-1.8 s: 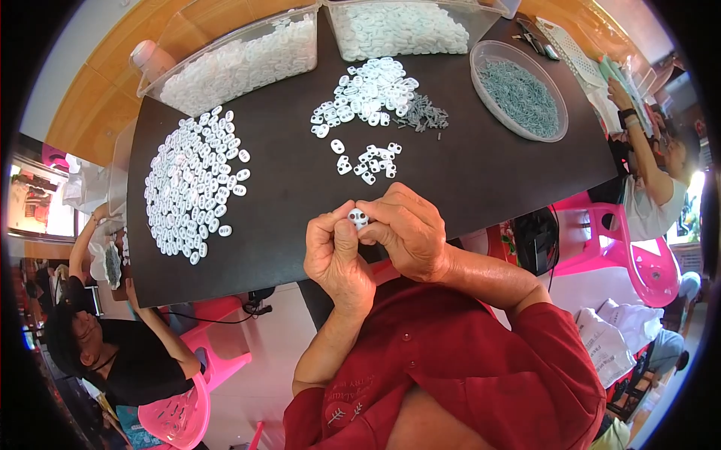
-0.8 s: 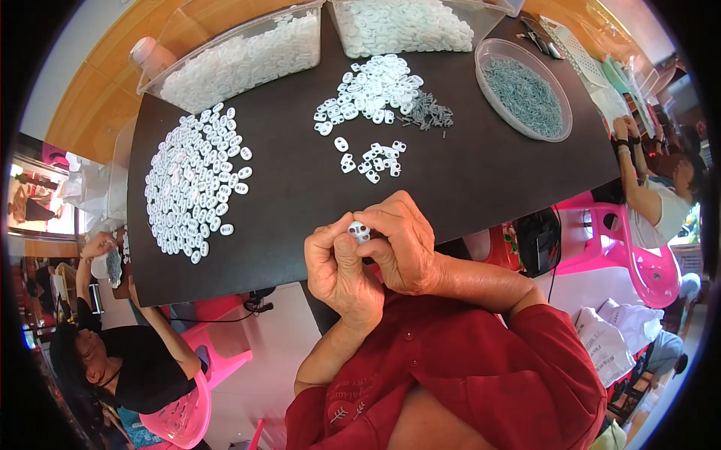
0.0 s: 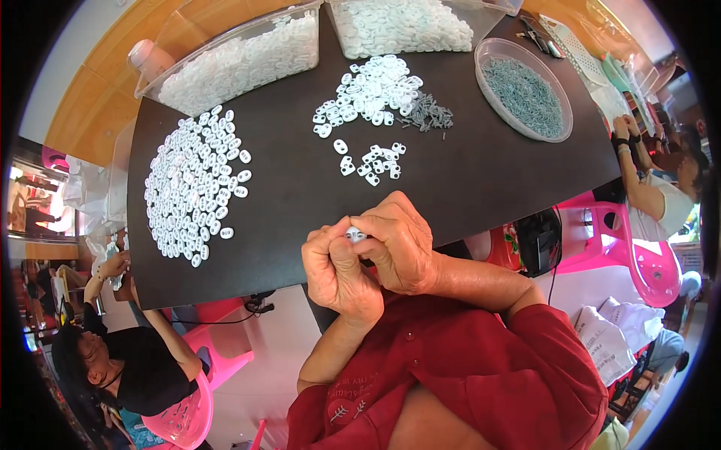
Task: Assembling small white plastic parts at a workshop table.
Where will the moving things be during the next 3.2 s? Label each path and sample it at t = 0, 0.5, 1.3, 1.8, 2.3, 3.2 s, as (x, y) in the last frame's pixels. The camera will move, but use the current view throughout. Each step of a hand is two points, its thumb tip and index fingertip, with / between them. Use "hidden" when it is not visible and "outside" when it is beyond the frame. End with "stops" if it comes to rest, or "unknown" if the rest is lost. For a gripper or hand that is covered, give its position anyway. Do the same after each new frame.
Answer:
white oval plastic shell: (340, 146) (340, 146) (341, 154) (342, 159) (373, 207) (370, 199)
left hand: (342, 243)/(348, 228) (338, 230)/(335, 213) (342, 144)/(328, 148) (338, 162)/(331, 159) (376, 208)/(375, 205) (366, 194)/(368, 191)
right hand: (357, 236)/(359, 220) (414, 75)/(409, 65) (437, 132)/(435, 124) (410, 151)/(407, 146) (406, 150)/(402, 143) (400, 175)/(400, 174)

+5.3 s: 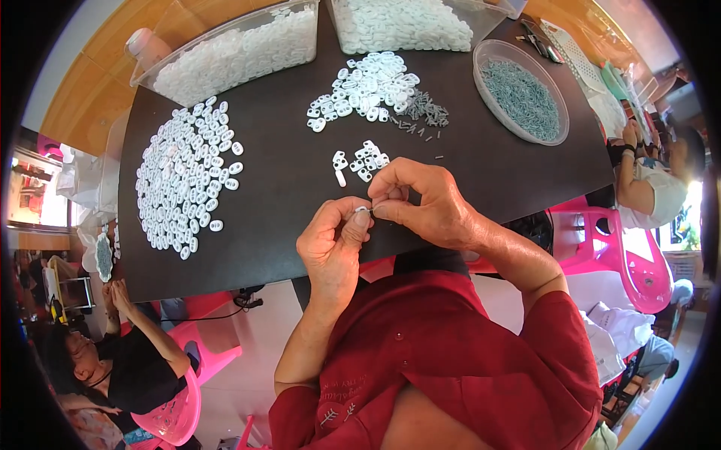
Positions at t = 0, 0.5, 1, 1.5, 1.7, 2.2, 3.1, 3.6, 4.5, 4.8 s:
white oval plastic shell: (340, 178) (340, 178) (340, 178) (340, 178) (340, 178) (340, 178) (340, 178) (340, 178) (353, 191) (357, 193)
small white two-hole insert: (362, 210) (355, 216) (354, 218) (355, 218) (351, 213) (354, 216) (353, 213) (334, 210) (334, 202) (342, 196)
small grey pin: (371, 209) (364, 215) (364, 216) hidden hidden hidden hidden (343, 205) (342, 197) (344, 195)
left hand: (367, 212)/(368, 207) (362, 216)/(362, 211) (360, 216)/(362, 214) (362, 219)/(362, 213) (358, 215)/(358, 209) (356, 217)/(357, 207) (356, 215)/(361, 207) (335, 211)/(338, 200) (333, 203)/(337, 191) (341, 196)/(346, 186)
right hand: (380, 209)/(377, 195) (372, 214)/(373, 202) (371, 217)/(372, 203) (366, 215)/(366, 203) (363, 210)/(362, 200) (365, 214)/(360, 205) (366, 208)/(366, 207) (356, 181)/(357, 174) (366, 194)/(366, 192) (369, 192)/(365, 191)

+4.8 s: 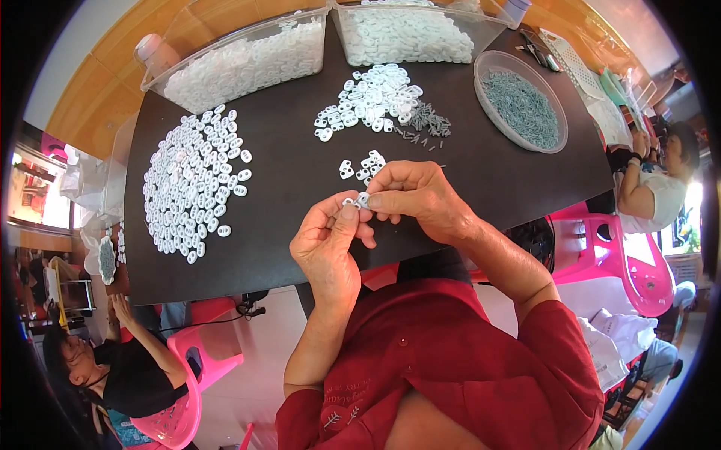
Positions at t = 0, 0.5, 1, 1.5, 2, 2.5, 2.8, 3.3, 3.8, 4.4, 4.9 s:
small white two-hole insert: (349, 204) (345, 205) (356, 212) (354, 215) (356, 213) (357, 213) (356, 214) (356, 215) (359, 214) (357, 210) (364, 214)
left hand: (349, 203)/(353, 194) (345, 207)/(348, 195) (358, 212)/(354, 198) (357, 216)/(355, 204) (360, 215)/(353, 196) (358, 215)/(354, 194) (359, 216)/(353, 195) (359, 218)/(353, 197) (360, 213)/(352, 192) (350, 207)/(349, 190) (353, 209)/(351, 194)
right hand: (375, 199)/(371, 198) (379, 192)/(368, 184) (384, 189)/(373, 182) (374, 199)/(365, 191) (374, 199)/(367, 191) (375, 200)/(367, 193) (374, 198)/(368, 190) (372, 206)/(365, 203) (376, 207)/(367, 198) (372, 218)/(362, 195) (375, 220)/(367, 197)

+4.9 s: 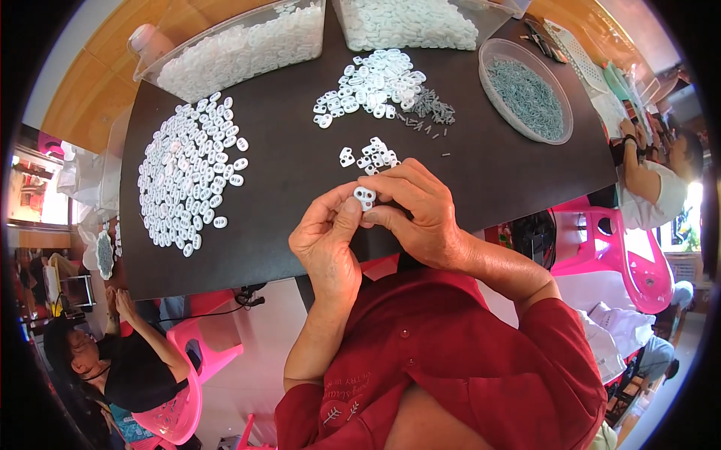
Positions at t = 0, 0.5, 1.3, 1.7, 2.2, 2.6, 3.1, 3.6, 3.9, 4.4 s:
white oval plastic shell: (364, 195) (361, 200) (359, 209) (355, 211) (358, 219) (354, 212) (354, 206) (361, 208) (360, 212) (355, 216)
small white two-hole insert: (365, 204) (363, 209) (360, 217) (357, 220) (358, 226) hidden hidden hidden hidden hidden
left hand: (354, 198)/(352, 182) (350, 207)/(347, 188) (347, 220)/(347, 200) (341, 220)/(344, 202) (347, 231)/(349, 214) (343, 221)/(346, 207) (339, 216)/(339, 195) (349, 217)/(350, 197) (348, 219)/(350, 202) (345, 222)/(348, 204)
right hand: (377, 209)/(369, 185) (370, 217)/(365, 191) (365, 215)/(364, 191) (358, 220)/(360, 195) (361, 226)/(364, 206) (359, 217)/(360, 198) (362, 216)/(365, 194) (371, 214)/(368, 196) (368, 217)/(368, 199) (369, 216)/(364, 203)

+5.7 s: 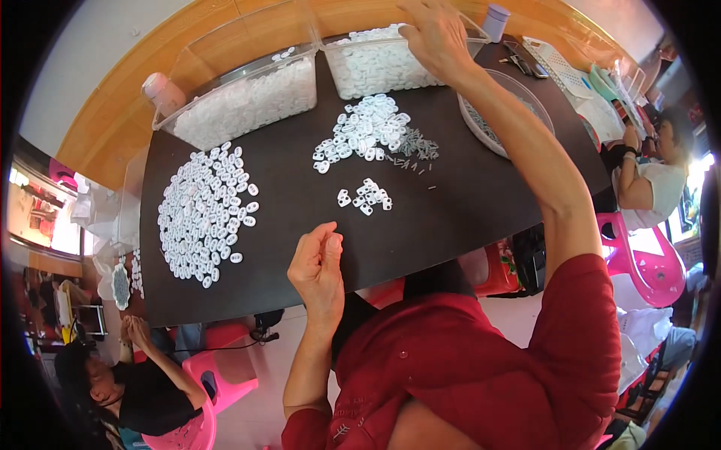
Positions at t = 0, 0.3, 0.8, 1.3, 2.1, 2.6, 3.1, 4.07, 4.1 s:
small white two-hole insert: (345, 201) (345, 201) (339, 188) (360, 219) (360, 232) (366, 232) (365, 238) (360, 232) (359, 232)
small grey pin: (431, 188) (431, 188) (431, 188) hidden hidden (378, 230) (372, 236) (366, 230) (366, 229)
left hand: (330, 235)/(330, 227) (334, 208)/(330, 200) (337, 192)/(328, 191) (361, 224)/(352, 215) (359, 230)/(358, 229) (363, 232)/(365, 230) (364, 238)/(366, 235) (358, 231)/(363, 229) (358, 231)/(363, 229)
right hand: (402, 27)/(398, 13) (390, 140)/(384, 135) (412, 171)/(408, 165) (371, 221)/(366, 220) (433, 189)/(434, 185) (391, 227)/(390, 219) (382, 237)/(379, 226) (375, 231)/(372, 225) (376, 230)/(372, 225)

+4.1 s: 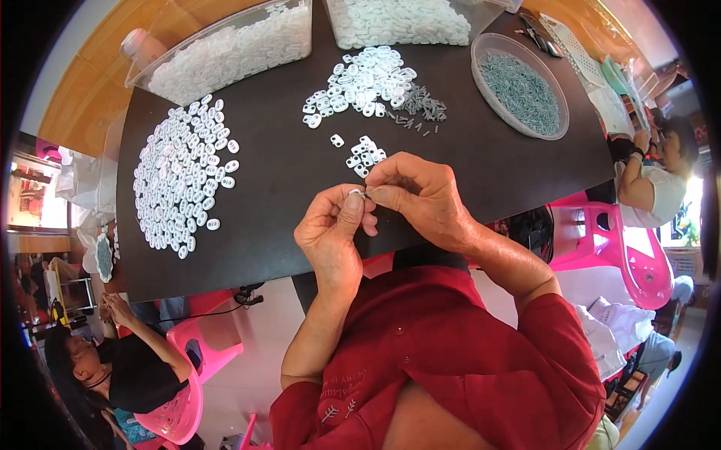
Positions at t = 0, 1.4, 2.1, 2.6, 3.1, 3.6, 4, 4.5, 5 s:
small white two-hole insert: (356, 193) (324, 190) hidden hidden (320, 190) (327, 189) (325, 190) (336, 193) (338, 195)
small grey pin: (365, 191) (332, 185) hidden hidden (327, 185) (333, 186) (337, 187) (343, 188) (346, 191)
white oval plastic shell: (312, 120) (312, 120) (312, 120) (310, 129) (328, 174) (338, 194) (341, 190) (356, 195) (359, 186)
left hand: (355, 193)/(360, 190) (320, 191)/(324, 184) unknown
right hand: (376, 193)/(372, 186) (337, 125)/(326, 118) (334, 114)/(331, 112) (328, 131)/(325, 126) (349, 171)/(345, 160) (352, 194)/(348, 181) (356, 191)/(355, 181) (362, 195)/(361, 185) (374, 184)/(369, 173)

